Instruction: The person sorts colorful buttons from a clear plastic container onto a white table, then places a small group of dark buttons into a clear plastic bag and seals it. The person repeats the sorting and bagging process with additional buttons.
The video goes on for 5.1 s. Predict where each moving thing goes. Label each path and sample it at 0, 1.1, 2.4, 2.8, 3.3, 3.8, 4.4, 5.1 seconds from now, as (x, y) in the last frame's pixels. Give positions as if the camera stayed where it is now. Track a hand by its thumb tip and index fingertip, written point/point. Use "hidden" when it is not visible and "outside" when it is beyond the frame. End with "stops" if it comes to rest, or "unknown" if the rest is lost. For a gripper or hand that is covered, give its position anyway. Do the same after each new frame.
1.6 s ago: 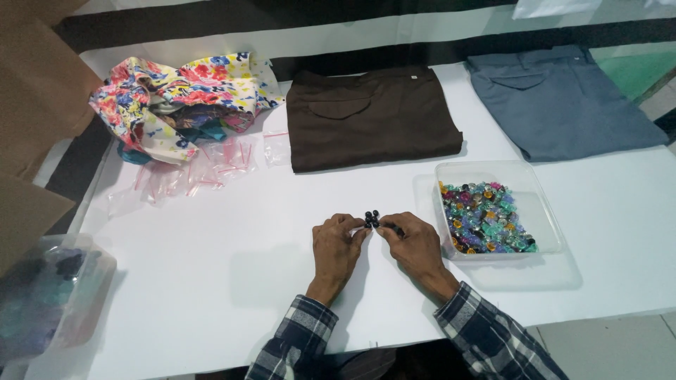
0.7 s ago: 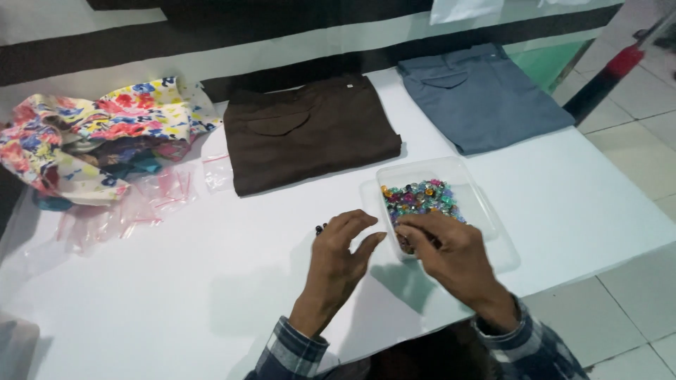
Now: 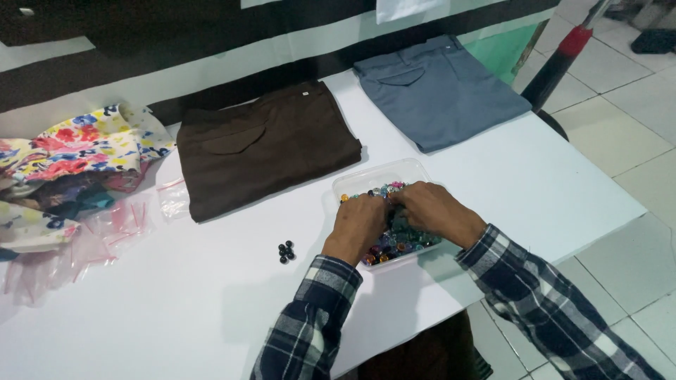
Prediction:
left hand: (378, 216)/(376, 217) (368, 197)/(376, 194) (392, 219)/(400, 215) (369, 206)/(373, 205) (385, 204)/(390, 205) (393, 206)/(397, 212) (399, 208)/(403, 210) (382, 208)/(393, 203)
right hand: (407, 211)/(399, 207) (409, 204)/(404, 208) (421, 196)/(413, 198) (415, 193)/(411, 188) (417, 195)/(413, 188) (416, 193)/(413, 189) stops

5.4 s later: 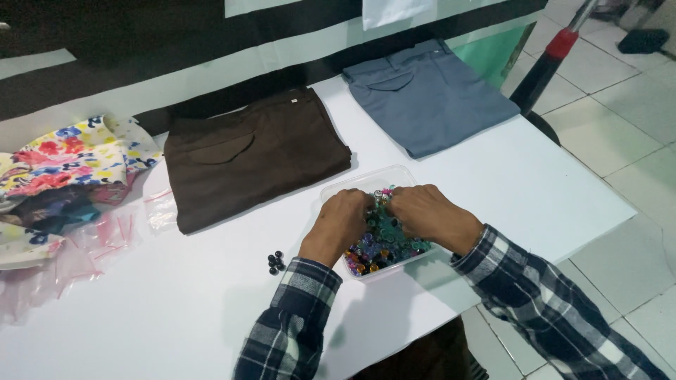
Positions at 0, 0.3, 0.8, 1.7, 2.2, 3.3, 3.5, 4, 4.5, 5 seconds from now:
left hand: (353, 220)/(371, 210) (348, 219)/(367, 206) (349, 216)/(364, 204) (366, 214)/(373, 209) (361, 197)/(372, 199) (350, 198)/(354, 192) (348, 198)/(353, 192) (350, 200)/(353, 191) (348, 195)/(350, 193) (355, 208)/(355, 211)
right hand: (409, 216)/(403, 214) (408, 225)/(403, 224) (407, 217)/(402, 216) (401, 222)/(397, 225) (396, 216)/(393, 212) (378, 220)/(376, 219) (381, 218)/(382, 217) (371, 211)/(374, 211) (393, 210)/(391, 203) (398, 207)/(395, 206)

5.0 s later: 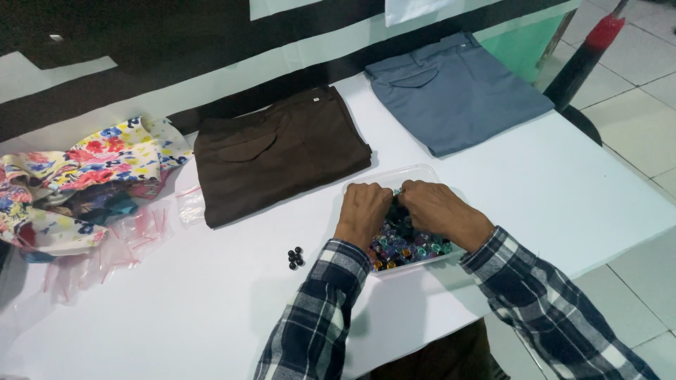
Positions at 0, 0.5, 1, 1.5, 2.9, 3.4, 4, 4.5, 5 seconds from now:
round black button: hidden hidden hidden hidden (386, 186) (345, 227) (284, 289) (292, 272) (295, 274)
left hand: (372, 205)/(372, 208) (373, 208)/(376, 212) (376, 201)/(381, 202) (381, 201)/(381, 202) (392, 199)/(396, 183) (392, 194)/(397, 179) (298, 293)/(284, 285) (302, 276)/(292, 269) (294, 281)/(291, 270)
right hand: (416, 205)/(413, 204) (406, 205)/(406, 204) (410, 199)/(411, 201) (415, 200)/(416, 204) (400, 193)/(394, 182) (400, 190)/(398, 173) (315, 285)/(301, 274) (312, 282)/(300, 279) (309, 271)/(302, 267)

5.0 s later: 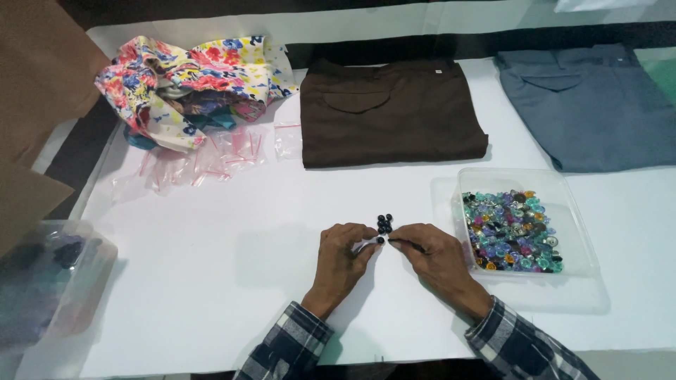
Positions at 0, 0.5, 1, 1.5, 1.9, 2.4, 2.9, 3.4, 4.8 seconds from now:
small clear zip bag: hidden hidden hidden hidden hidden hidden hidden (201, 126) (365, 170)
round black button: (380, 240) (378, 237) (380, 235) (378, 238) hidden hidden hidden hidden (389, 254)
round black button: hidden (391, 237) (387, 236) (387, 237) hidden hidden hidden hidden (396, 253)
left hand: (377, 246)/(377, 235) (378, 244)/(376, 234) (377, 242)/(377, 239) (380, 244)/(376, 239) (291, 218)/(291, 207) (205, 169)/(195, 160) (200, 171)/(179, 153) (189, 128)/(190, 127) (352, 169)/(309, 149)
right hand: (397, 241)/(390, 235) (397, 243)/(394, 232) (394, 240)/(392, 231) (394, 244)/(396, 228) (345, 231)/(345, 221) (217, 150)/(210, 145) (211, 141)/(206, 139) (217, 114)/(217, 114) (385, 185)/(385, 181)

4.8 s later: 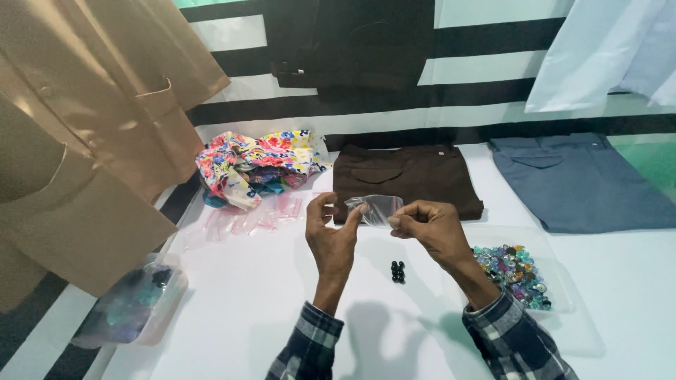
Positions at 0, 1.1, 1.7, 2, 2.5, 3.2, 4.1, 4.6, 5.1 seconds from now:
small clear zip bag: (375, 210) (389, 225) (391, 225) (384, 213) (386, 221) (375, 229) (376, 247) stops
left hand: (366, 209)/(338, 196) (384, 227)/(381, 224) (379, 233)/(379, 233) (370, 228)/(369, 222) (371, 222)/(374, 217) (363, 222)/(369, 216) (360, 235)/(364, 232) (363, 240)/(366, 231) (367, 238)/(372, 231)
right hand: (389, 220)/(389, 218) (388, 235)/(385, 238) (391, 232)/(393, 242) (397, 225)/(399, 229) (395, 219)/(394, 217) (384, 241)/(390, 243) (391, 256)/(384, 252) (389, 254)/(378, 246) (392, 241)/(378, 236)

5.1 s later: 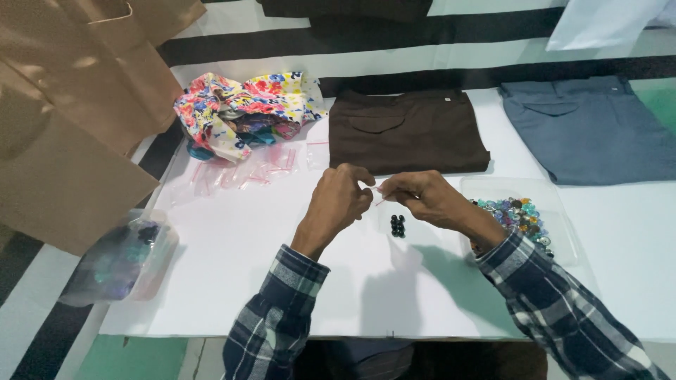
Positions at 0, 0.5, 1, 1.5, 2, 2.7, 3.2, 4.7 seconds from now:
small clear zip bag: (377, 197) (357, 202) (358, 202) (376, 203) (375, 214) (366, 210) (372, 219) (367, 214)
round black button: (401, 217) (401, 217) (404, 207) (381, 192) (380, 222) (368, 222) (375, 229) (368, 230)
round black button: hidden hidden hidden hidden hidden (398, 227) (374, 198) (372, 225)
left hand: (365, 192)/(369, 185) (345, 193)/(350, 185) (347, 190)/(350, 184) (369, 190)/(374, 187) (361, 191)/(367, 185) (353, 192)/(359, 187) (361, 196)/(369, 192) (357, 193)/(365, 190)
right hand: (391, 196)/(376, 190) (410, 217)/(398, 211) (405, 210)/(399, 204) (385, 194)/(374, 186) (378, 198)/(369, 195) (404, 232)/(398, 227) (383, 205)/(371, 193) (407, 224)/(399, 219)

